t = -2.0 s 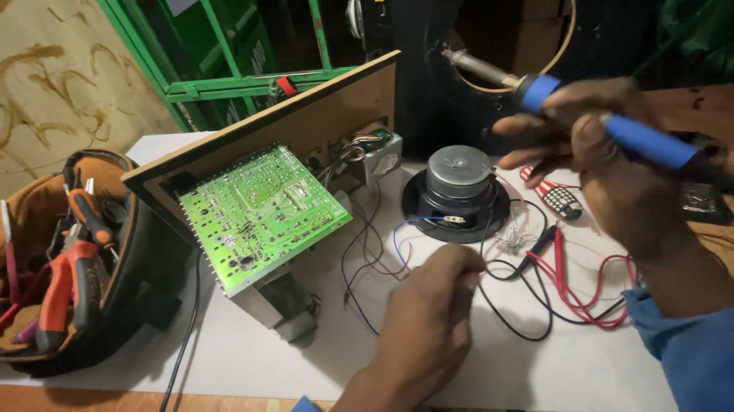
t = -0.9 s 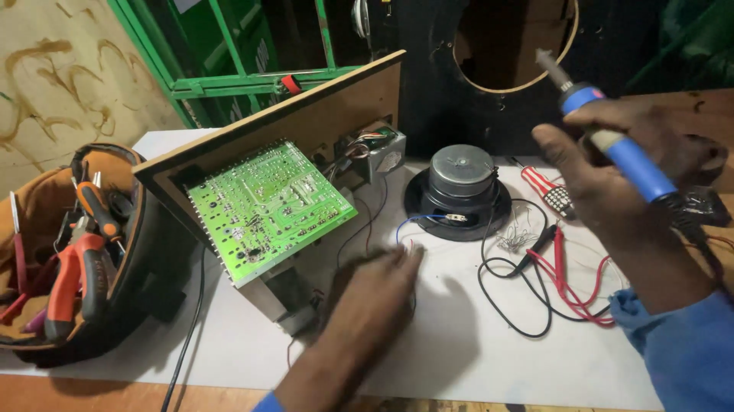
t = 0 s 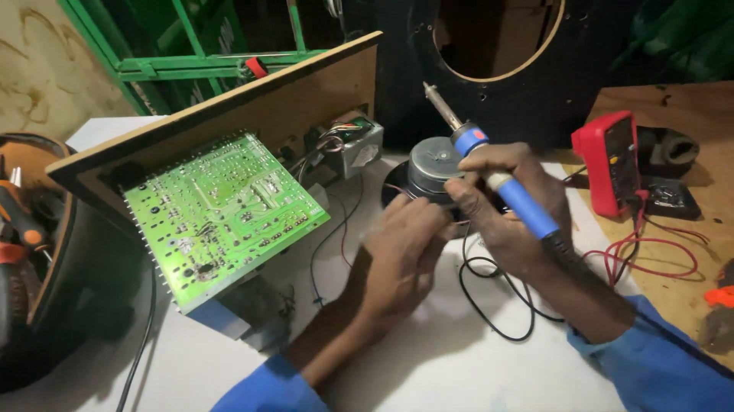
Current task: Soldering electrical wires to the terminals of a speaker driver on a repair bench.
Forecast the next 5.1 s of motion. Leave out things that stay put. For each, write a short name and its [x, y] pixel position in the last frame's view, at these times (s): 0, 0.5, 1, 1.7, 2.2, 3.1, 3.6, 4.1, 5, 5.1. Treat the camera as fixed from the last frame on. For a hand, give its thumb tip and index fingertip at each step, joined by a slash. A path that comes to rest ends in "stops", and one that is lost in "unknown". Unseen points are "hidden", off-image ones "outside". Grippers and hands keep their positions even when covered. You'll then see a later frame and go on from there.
blue soldering iron: [495, 177] [521, 155] [470, 196] [462, 214] [456, 217] [521, 181] [610, 140] [506, 204] [538, 180] [531, 182]
thin red speaker lead wire: [396, 189] [414, 194] [381, 205] [390, 217] [385, 218] [423, 243] [352, 304] stops
tangled silver solder wire: [495, 236] [495, 236] [495, 236] hidden hidden [489, 238] [521, 209] [423, 224] [432, 216] [431, 219]
left hand: [452, 225]/[450, 236] [401, 235]/[408, 230] [411, 229]/[420, 248] [416, 238]/[422, 239] [410, 231]/[421, 249] [435, 262]/[447, 262] [428, 261]/[435, 251] [458, 258]/[455, 201] [411, 230]/[421, 226] [407, 224]/[414, 238]
right hand: [456, 183]/[470, 164] [477, 188]/[496, 149] [437, 222]/[446, 199] [426, 234]/[435, 217] [423, 235]/[427, 219] [478, 230]/[496, 180] [538, 175]/[587, 122] [446, 233]/[497, 194] [468, 208]/[525, 159] [467, 212]/[516, 164]

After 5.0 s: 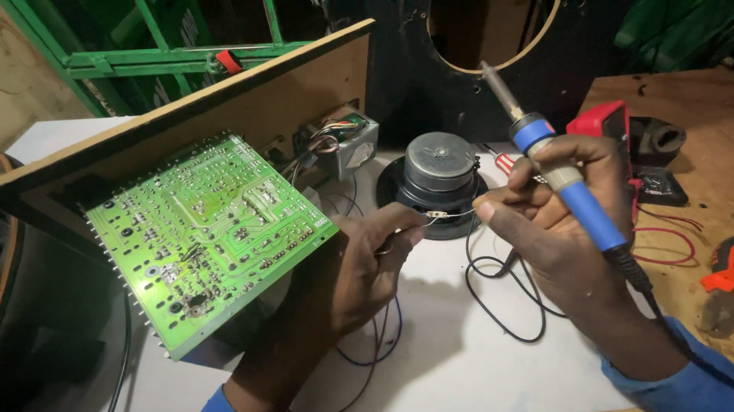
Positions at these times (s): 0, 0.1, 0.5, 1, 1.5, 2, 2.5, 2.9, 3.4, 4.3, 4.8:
blue soldering iron: [560, 177] [551, 179] [562, 178] [558, 178] [533, 193] [545, 187] [580, 163] [607, 144] [505, 221] [516, 210] [516, 211]
thin red speaker lead wire: [374, 338] [374, 338] [374, 338] [374, 338] [374, 338] [374, 338] [374, 338] [374, 338] [397, 229] [394, 242] [397, 214]
tangled silver solder wire: [442, 219] [442, 223] [408, 221] [414, 251] [437, 243] [412, 213] [417, 287] [404, 277] [384, 262] [390, 264] [431, 268]
short red wire scrap: hidden hidden hidden hidden [458, 240] [450, 238] [619, 153] [497, 223] stops
left hand: [419, 234]/[429, 230] [417, 229]/[424, 244] [424, 233]/[405, 228] [395, 258]/[392, 259] [436, 252]/[438, 252] [413, 219]/[417, 220] [401, 302]/[366, 281] [400, 273]/[389, 279] [385, 203]/[391, 216] [388, 203]/[394, 238] [417, 251]/[409, 275]
right hand: [483, 210]/[544, 155] [481, 213]/[534, 161] [489, 199]/[545, 154] [516, 177]/[533, 160] [487, 226]/[509, 177] [476, 215]/[515, 167] [677, 117]/[666, 127] [542, 155]/[587, 120] [444, 280]/[485, 209] [457, 235]/[496, 197] [460, 232]/[493, 197]

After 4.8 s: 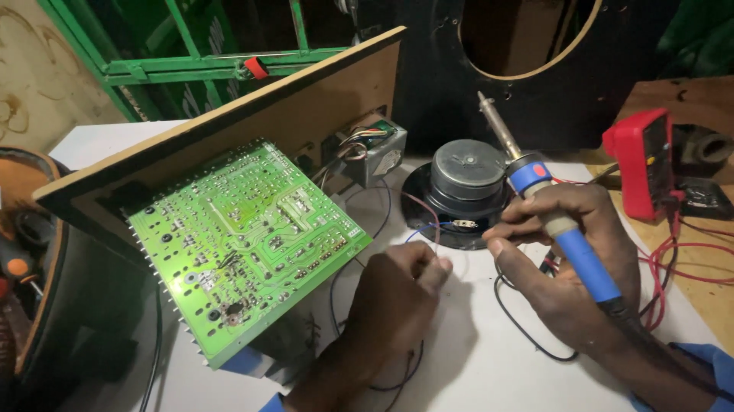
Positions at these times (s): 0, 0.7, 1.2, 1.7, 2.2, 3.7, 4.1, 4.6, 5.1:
blue soldering iron: [556, 222] [544, 236] [559, 221] [568, 217] [563, 221] [659, 168] [556, 230] [535, 242] [561, 210]
thin red speaker lead wire: [434, 223] [414, 208] [457, 228] [451, 210] [441, 207] [424, 208] [429, 209] [433, 214] [435, 198]
tangled silver solder wire: [461, 278] [424, 283] [428, 286] [507, 250] [441, 270] [430, 271] [460, 242] stops
left hand: [446, 260]/[438, 284] [431, 223]/[450, 245] [439, 217]/[437, 227] [477, 256]/[484, 261] [477, 260]/[463, 275] [452, 267]/[446, 284] [450, 248]/[445, 269] [454, 254]/[452, 274] [459, 254]/[443, 284]
right hand: [494, 242]/[531, 207] [477, 270]/[524, 223] [492, 241]/[538, 209] [495, 238]/[543, 203] [491, 242]/[541, 207] [689, 156]/[634, 172] [494, 261]/[535, 212] [479, 252]/[507, 237] [504, 236]/[543, 197]

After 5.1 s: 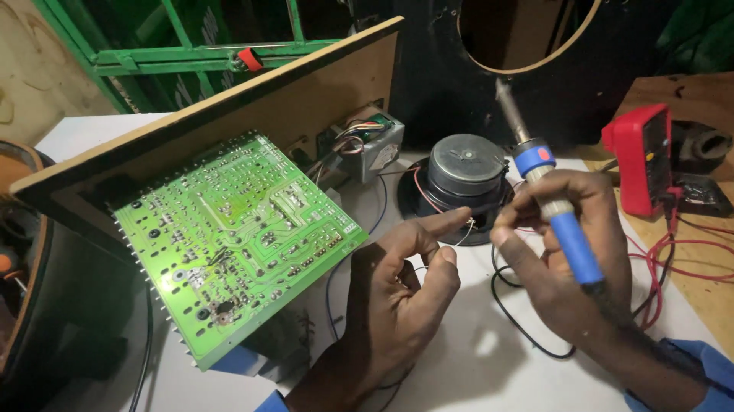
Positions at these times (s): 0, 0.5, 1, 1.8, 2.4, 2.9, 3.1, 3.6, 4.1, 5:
blue soldering iron: [555, 206] [542, 226] [561, 213] [558, 221] [553, 223] [550, 229] [547, 232] [607, 198] [620, 205] [642, 217]
thin red speaker lead wire: [424, 195] [432, 202] [434, 199] [446, 205] [444, 206] [438, 195] stops
tangled silver solder wire: [456, 240] [473, 247] [468, 251] [463, 228] [465, 238] [434, 266] [434, 267] [424, 255] [464, 243] [465, 243]
left hand: [451, 251]/[435, 283] [460, 264]/[451, 285] [464, 265]/[448, 283] [454, 237]/[449, 264] [450, 236]/[461, 271] [468, 253]/[471, 268] [469, 251]/[476, 266] [460, 246]/[464, 250] [461, 251]/[461, 260] [462, 249]/[459, 260]
right hand: [498, 233]/[538, 193] [487, 240]/[522, 213] [491, 242]/[541, 201] [487, 235]/[539, 213] [484, 234]/[529, 218] [476, 235]/[529, 223] [475, 244]/[524, 228] [569, 204]/[586, 168] unknown

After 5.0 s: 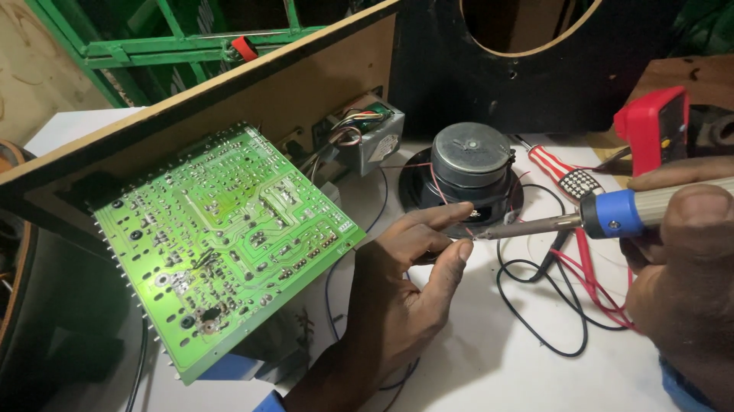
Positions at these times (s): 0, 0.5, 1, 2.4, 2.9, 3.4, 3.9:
right hand: [692, 177]/[657, 213] [685, 188]/[638, 197] [682, 191]/[621, 205] [679, 181]/[627, 211] [683, 182]/[624, 215] [678, 189]/[620, 207] [683, 186]/[625, 214]

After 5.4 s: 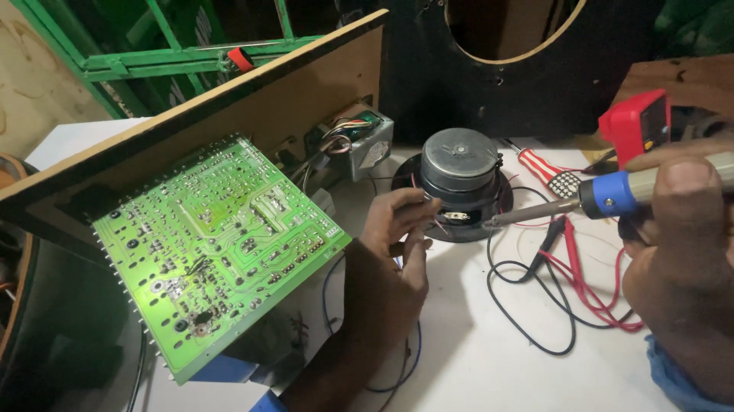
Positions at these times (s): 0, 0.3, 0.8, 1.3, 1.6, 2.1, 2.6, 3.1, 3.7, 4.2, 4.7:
blue soldering iron: [651, 185] [648, 184] [636, 155] [615, 159] [592, 168] [586, 167] [580, 168] [570, 164] stops
thin red speaker lead wire: [434, 220] [409, 190] [403, 352] stops
left hand: [428, 240]/[425, 199] [429, 224]/[428, 208] [459, 237]/[455, 216] [445, 236]/[450, 212] [443, 235]/[446, 213] [440, 241]/[446, 210] [443, 235]/[445, 210] [446, 230]/[447, 209] stops
right hand: [660, 179]/[683, 180] [682, 164]/[643, 169] [639, 125]/[625, 163] [626, 143]/[606, 160] [596, 152]/[587, 160] [590, 151]/[575, 161] [586, 151]/[571, 165] [570, 138]/[582, 197] [588, 141]/[594, 171] [573, 138]/[589, 177] [578, 139]/[588, 177]

